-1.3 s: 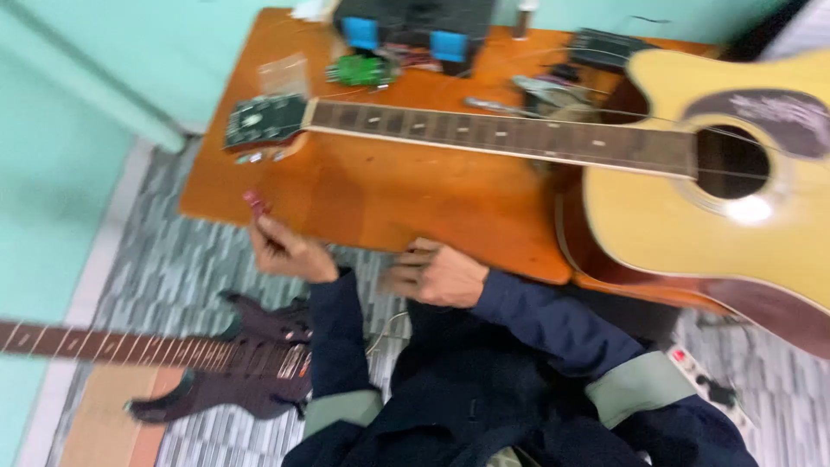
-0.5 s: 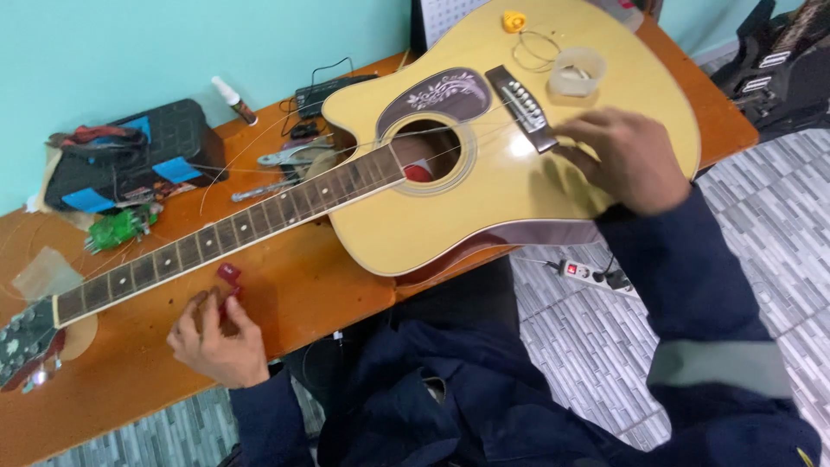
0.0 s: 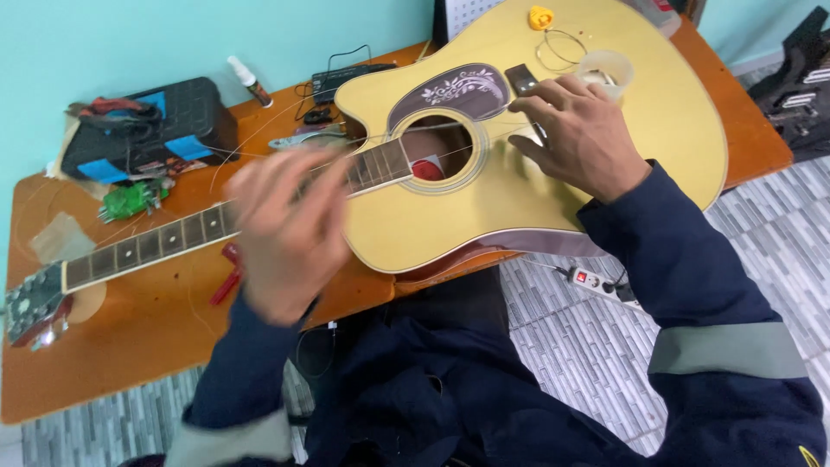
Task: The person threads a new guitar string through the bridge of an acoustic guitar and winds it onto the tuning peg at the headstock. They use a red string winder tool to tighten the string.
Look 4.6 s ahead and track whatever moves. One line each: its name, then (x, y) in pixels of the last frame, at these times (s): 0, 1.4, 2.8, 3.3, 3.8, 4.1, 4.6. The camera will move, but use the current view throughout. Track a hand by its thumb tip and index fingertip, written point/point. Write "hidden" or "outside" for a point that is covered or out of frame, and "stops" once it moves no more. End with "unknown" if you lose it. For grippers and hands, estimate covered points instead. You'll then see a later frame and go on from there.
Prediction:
bunch of loose guitar strings: (350, 143) (231, 119) (449, 178) (399, 254) (408, 259) (415, 272) (419, 279)
left hand: (338, 184)/(347, 159) outside (430, 229)/(438, 196) (323, 383)/(340, 353) (338, 394)/(310, 373) (310, 385)/(315, 383) (304, 390)/(314, 379)
right hand: (508, 140)/(514, 109) (443, 104)/(424, 83) (464, 189)/(449, 196) (461, 184)/(469, 175) (458, 201)/(496, 181) (487, 191)/(496, 195) (523, 185)/(511, 195)

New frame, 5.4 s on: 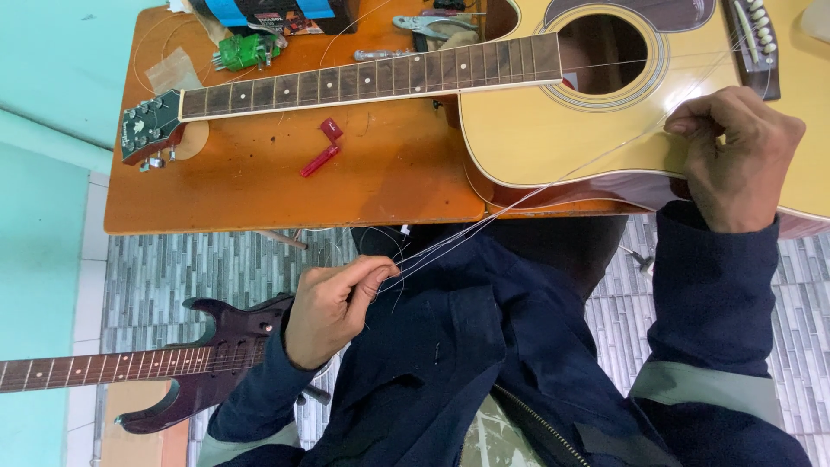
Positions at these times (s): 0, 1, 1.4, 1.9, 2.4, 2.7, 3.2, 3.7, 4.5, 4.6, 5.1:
bunch of loose guitar strings: (502, 210) (501, 211) (501, 211) (502, 207) (487, 204) (491, 205) (475, 208) (478, 205) (471, 205) (479, 203) (481, 185)
left hand: (383, 273)/(394, 264) (383, 275)/(394, 265) (384, 276)/(394, 265) (364, 274)/(402, 264) (376, 267)/(379, 249) (378, 265)/(382, 251) (363, 272)/(386, 251) (384, 267)/(382, 256) (345, 282)/(384, 252) (368, 275)/(380, 255) (370, 264)/(374, 252)
right hand: (700, 128)/(676, 128) (716, 120)/(687, 119) (719, 124)/(690, 118) (713, 126)/(693, 122) (675, 123)/(673, 121) (657, 124)/(656, 122) unknown

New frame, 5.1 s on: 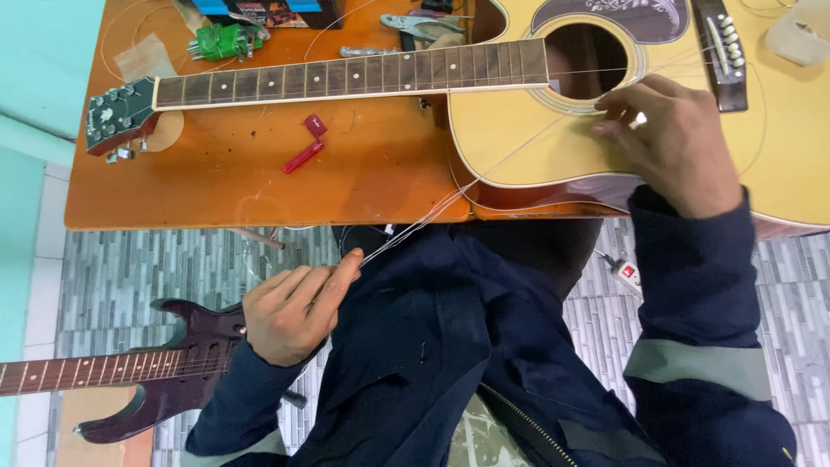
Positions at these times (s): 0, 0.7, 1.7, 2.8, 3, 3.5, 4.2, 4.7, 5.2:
bunch of loose guitar strings: (467, 188) (463, 195) (465, 196) (481, 206) (464, 192) (491, 143) (576, 90) (569, 90) (517, 141)
single steel guitar string: (760, 123) hidden hidden (633, 158) (611, 187) (603, 217) stops
left hand: (355, 266)/(359, 253) (350, 260)/(354, 251) (345, 261)/(352, 254) (343, 259)/(365, 255) (335, 258)/(341, 253) (400, 246)/(404, 208) (521, 159)/(548, 104) (508, 154)/(514, 81) unknown
right hand: (592, 120)/(601, 110) (773, 83)/(751, 74) (766, 71)/(739, 63) (797, 71)/(775, 76) (731, 79)/(714, 94) (699, 82)/(686, 74) (663, 92)/(637, 91) (673, 87)/(648, 77) (681, 74)/(654, 86)

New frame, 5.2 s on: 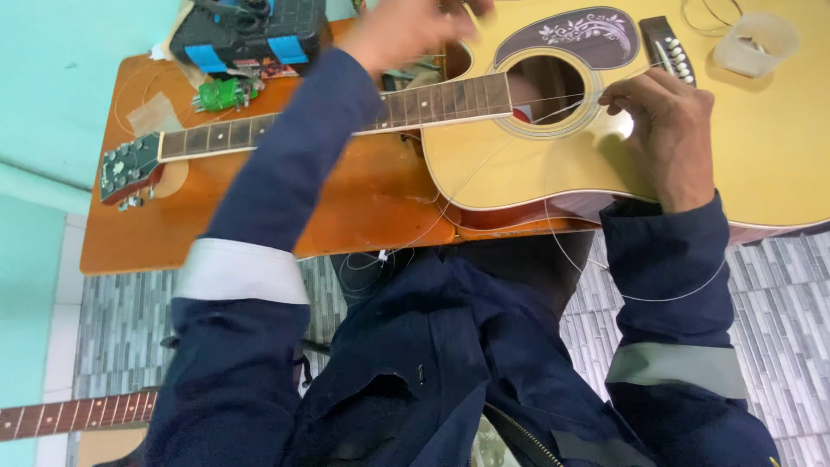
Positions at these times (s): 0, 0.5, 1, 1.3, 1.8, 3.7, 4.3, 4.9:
bunch of loose guitar strings: (486, 158) (536, 117) (436, 189) (431, 192) (432, 192) (421, 64) (413, 63) (402, 62)
single steel guitar string: (550, 223) (550, 223) (537, 228) (553, 215) (602, 214) (595, 168) (558, 151) (548, 238)
right hand: (626, 86)/(604, 99) (600, 102)/(595, 102) (605, 107)/(597, 108) (767, 89)/(752, 84) (640, 190)/(631, 191) (626, 168)/(618, 183) (582, 174)/(552, 177) (429, 303)/(435, 309)

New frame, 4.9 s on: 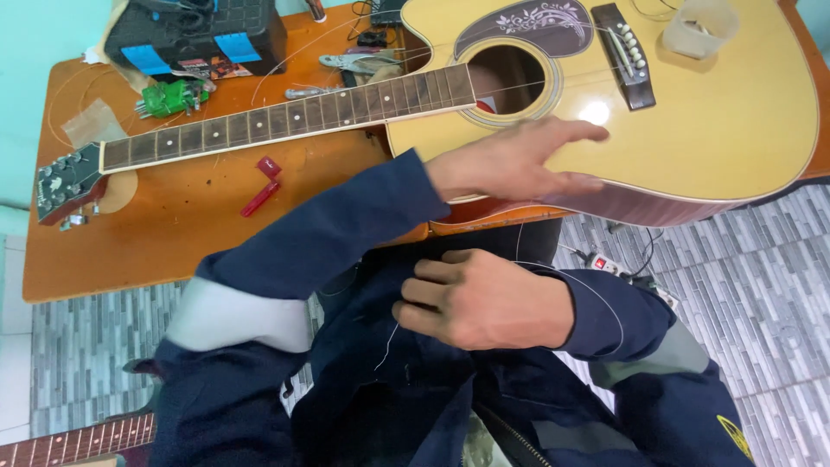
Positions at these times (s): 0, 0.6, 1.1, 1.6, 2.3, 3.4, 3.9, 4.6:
single steel guitar string: (521, 233) (451, 217) (391, 101) (364, 73) (249, 136) (236, 120) (266, 110) (265, 109)
left hand: (597, 182)/(609, 143) (540, 114)/(564, 88) (293, 111)/(306, 135) (159, 78)/(190, 102) (46, 167)/(68, 173) (0, 187)/outside (4, 216)/outside (37, 209)/(32, 194)
right hand: (407, 309)/(414, 314) (432, 319)/(392, 310) (490, 110)/(504, 70) (489, 117)/(515, 46) (313, 129)/(309, 124) (29, 157)/(26, 163) (81, 136)/(61, 147) (83, 132)/(62, 146)

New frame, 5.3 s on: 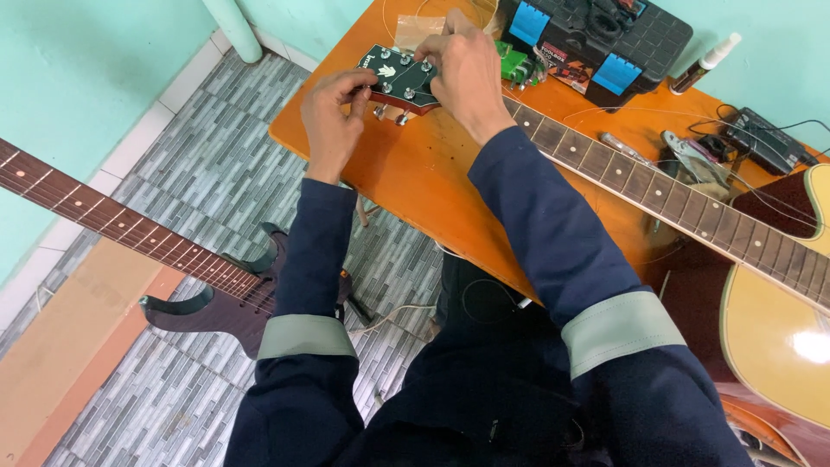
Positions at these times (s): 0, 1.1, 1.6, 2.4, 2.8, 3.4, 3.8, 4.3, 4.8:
single steel guitar string: (616, 160) (616, 160) (618, 149) (631, 164) (631, 168) (633, 169) (632, 171) stops
right hand: (444, 57)/(423, 54) (440, 58)/(419, 59) (454, 59)/(442, 52) (472, 80)/(459, 73) (470, 81)/(459, 85) (467, 83)/(461, 80) (483, 89)/(469, 89) stops

